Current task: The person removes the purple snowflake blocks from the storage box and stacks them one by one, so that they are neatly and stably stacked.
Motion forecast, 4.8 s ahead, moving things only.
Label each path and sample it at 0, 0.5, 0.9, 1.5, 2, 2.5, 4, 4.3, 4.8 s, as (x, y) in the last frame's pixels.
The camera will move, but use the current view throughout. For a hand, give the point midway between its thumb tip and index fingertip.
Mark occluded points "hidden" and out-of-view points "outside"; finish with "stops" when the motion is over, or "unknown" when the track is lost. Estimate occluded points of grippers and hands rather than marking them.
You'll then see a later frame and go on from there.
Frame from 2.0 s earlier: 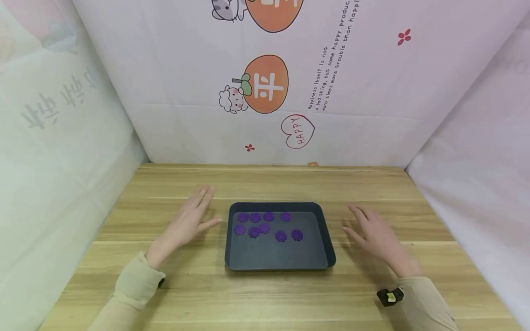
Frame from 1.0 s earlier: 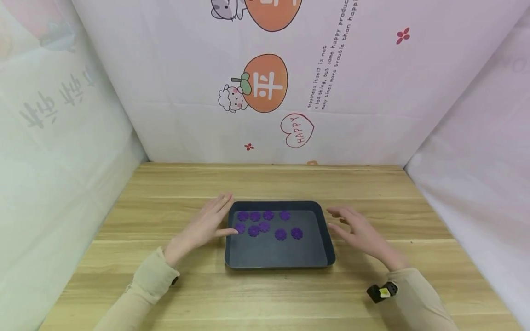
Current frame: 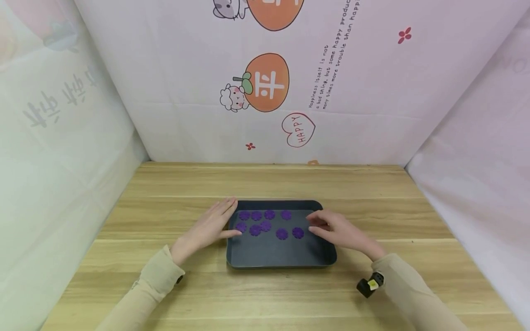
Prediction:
right hand: (314, 225) (309, 227) (308, 230) (304, 233) (304, 233) (305, 233) (306, 242) stops

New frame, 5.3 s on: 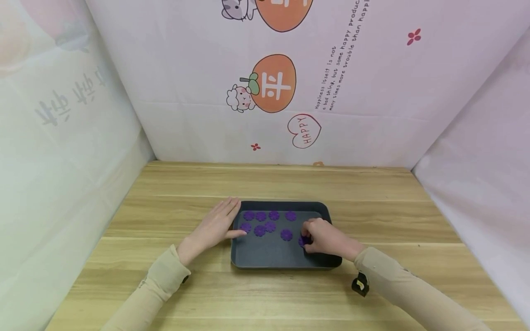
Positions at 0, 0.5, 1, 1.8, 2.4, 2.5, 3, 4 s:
purple snowflake block: (304, 242) (308, 236) (322, 226) (346, 222) (356, 224) (357, 225) (363, 228) (364, 230)
right hand: (310, 242) (316, 236) (329, 227) (352, 225) (361, 227) (363, 227) (369, 232) (369, 234)

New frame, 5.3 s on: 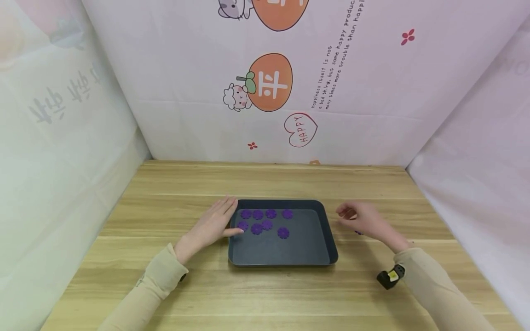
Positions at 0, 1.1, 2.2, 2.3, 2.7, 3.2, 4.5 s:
right hand: (342, 218) (313, 222) (290, 229) (290, 229) (289, 232) stops

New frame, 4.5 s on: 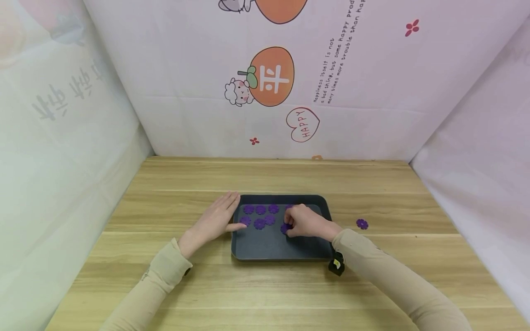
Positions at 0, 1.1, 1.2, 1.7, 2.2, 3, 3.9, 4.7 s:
purple snowflake block: (286, 229) (296, 226) (298, 225) (309, 219) (321, 217) (340, 215) (360, 220) (362, 222)
right hand: (292, 230) (302, 227) (305, 226) (317, 220) (328, 218) (347, 218) (366, 225) (371, 225)

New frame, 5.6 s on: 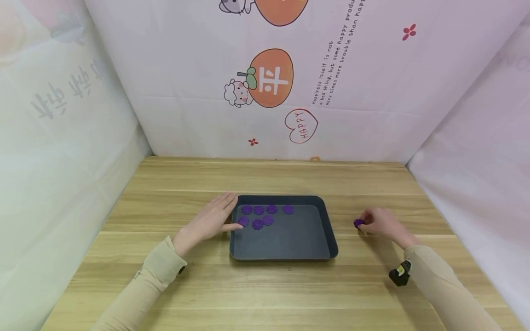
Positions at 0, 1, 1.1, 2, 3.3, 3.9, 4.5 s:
right hand: (366, 226) (354, 216) (352, 215) (325, 208) (299, 209) (295, 210) (293, 212)

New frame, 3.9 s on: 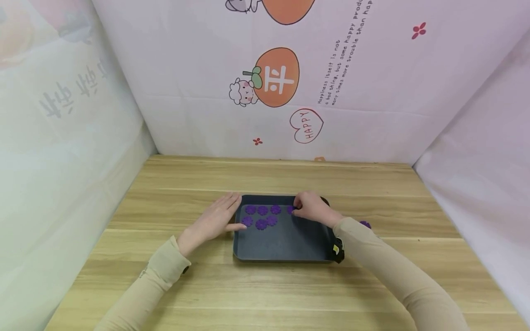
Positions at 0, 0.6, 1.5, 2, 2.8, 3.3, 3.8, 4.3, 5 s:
purple snowflake block: (292, 210) (292, 210) (293, 212) (294, 213) (296, 214) (298, 216) (308, 214) (317, 212) (336, 211)
right hand: (299, 210) (297, 212) (299, 214) (300, 215) (301, 216) (304, 217) (313, 215) (323, 213) (342, 213)

